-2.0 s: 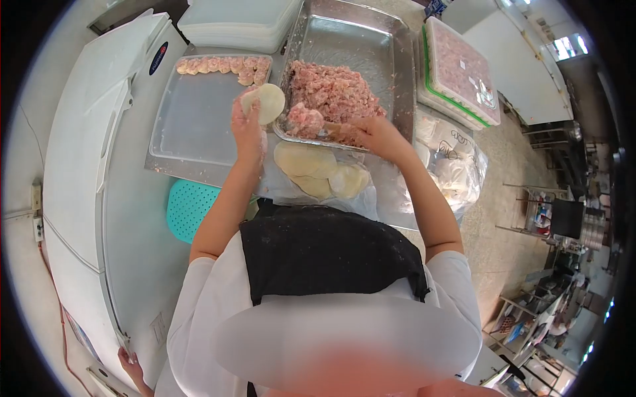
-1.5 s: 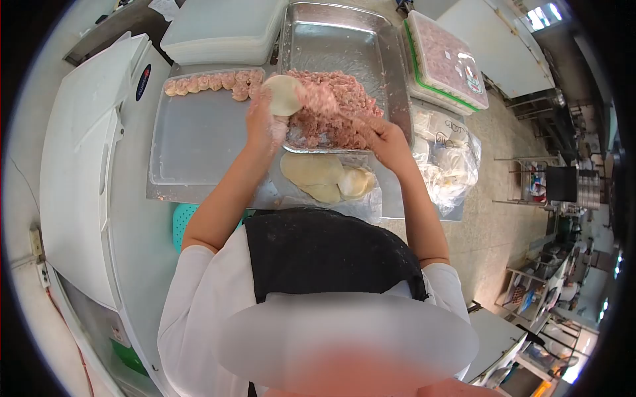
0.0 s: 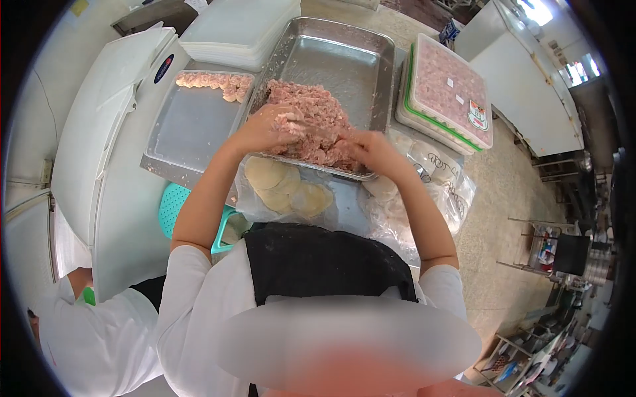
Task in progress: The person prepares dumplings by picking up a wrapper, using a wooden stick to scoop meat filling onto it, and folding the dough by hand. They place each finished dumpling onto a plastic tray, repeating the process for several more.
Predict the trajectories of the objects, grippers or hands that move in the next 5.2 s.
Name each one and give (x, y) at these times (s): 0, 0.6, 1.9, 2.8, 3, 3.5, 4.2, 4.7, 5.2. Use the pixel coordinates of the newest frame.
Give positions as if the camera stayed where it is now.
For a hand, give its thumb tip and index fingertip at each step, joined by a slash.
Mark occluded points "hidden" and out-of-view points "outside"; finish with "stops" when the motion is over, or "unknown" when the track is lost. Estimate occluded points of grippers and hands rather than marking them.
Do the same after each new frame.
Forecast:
wooden stick: (330, 134) (332, 130) (288, 157) (292, 153) (297, 135) (294, 140) (290, 146) (277, 142) (302, 121)
round dumpling wrapper: (288, 122) (285, 123) (215, 93) stops
round dumpling wrapper: hidden hidden hidden hidden hidden hidden (254, 169) (226, 160) (250, 101)
left hand: (296, 135)/(298, 124) (295, 138)/(300, 110) (212, 102)/(208, 80) (223, 106)/(224, 104) (246, 111)/(253, 105) (256, 177)/(260, 167) (243, 164)/(243, 161) (227, 164)/(229, 159) (241, 94)/(252, 82)
right hand: (346, 145)/(342, 137) (356, 148)/(353, 138) (283, 173)/(293, 167) (291, 184)/(299, 180) (307, 162)/(313, 163) (308, 159)/(312, 160) (306, 153)/(311, 153) (283, 148)/(294, 155) (301, 131)/(302, 127)

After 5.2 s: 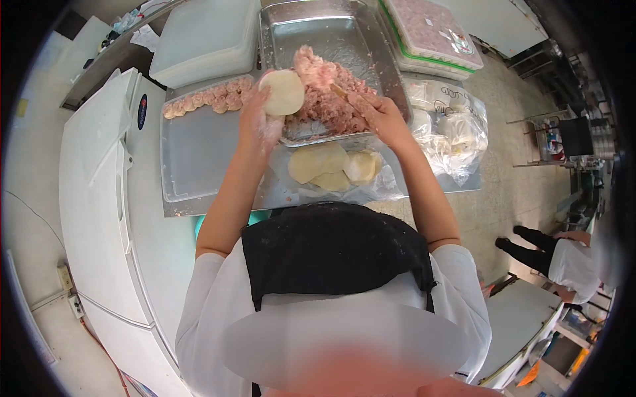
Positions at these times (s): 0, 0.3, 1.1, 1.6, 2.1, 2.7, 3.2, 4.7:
wooden stick: (344, 94) (351, 94) (370, 83) (365, 84) (358, 94) (289, 107) (332, 126) (339, 124)
round dumpling wrapper: (282, 92) (303, 89) (349, 77) (321, 94) (317, 101) (242, 117) (200, 130) (209, 111)
left hand: (272, 87)/(274, 73) (271, 70)/(304, 59) (353, 82)/(337, 47) (334, 109)/(325, 93) (332, 107)/(323, 78) (260, 129)/(255, 107) (210, 138)/(203, 122) (292, 164)/(290, 157)
right hand: (350, 103)/(344, 100) (373, 110)/(367, 98) (398, 93)/(389, 98) (395, 101)/(383, 93) (396, 116)/(386, 106) (327, 132)/(322, 115) (350, 156)/(351, 147) (354, 125)/(357, 122)

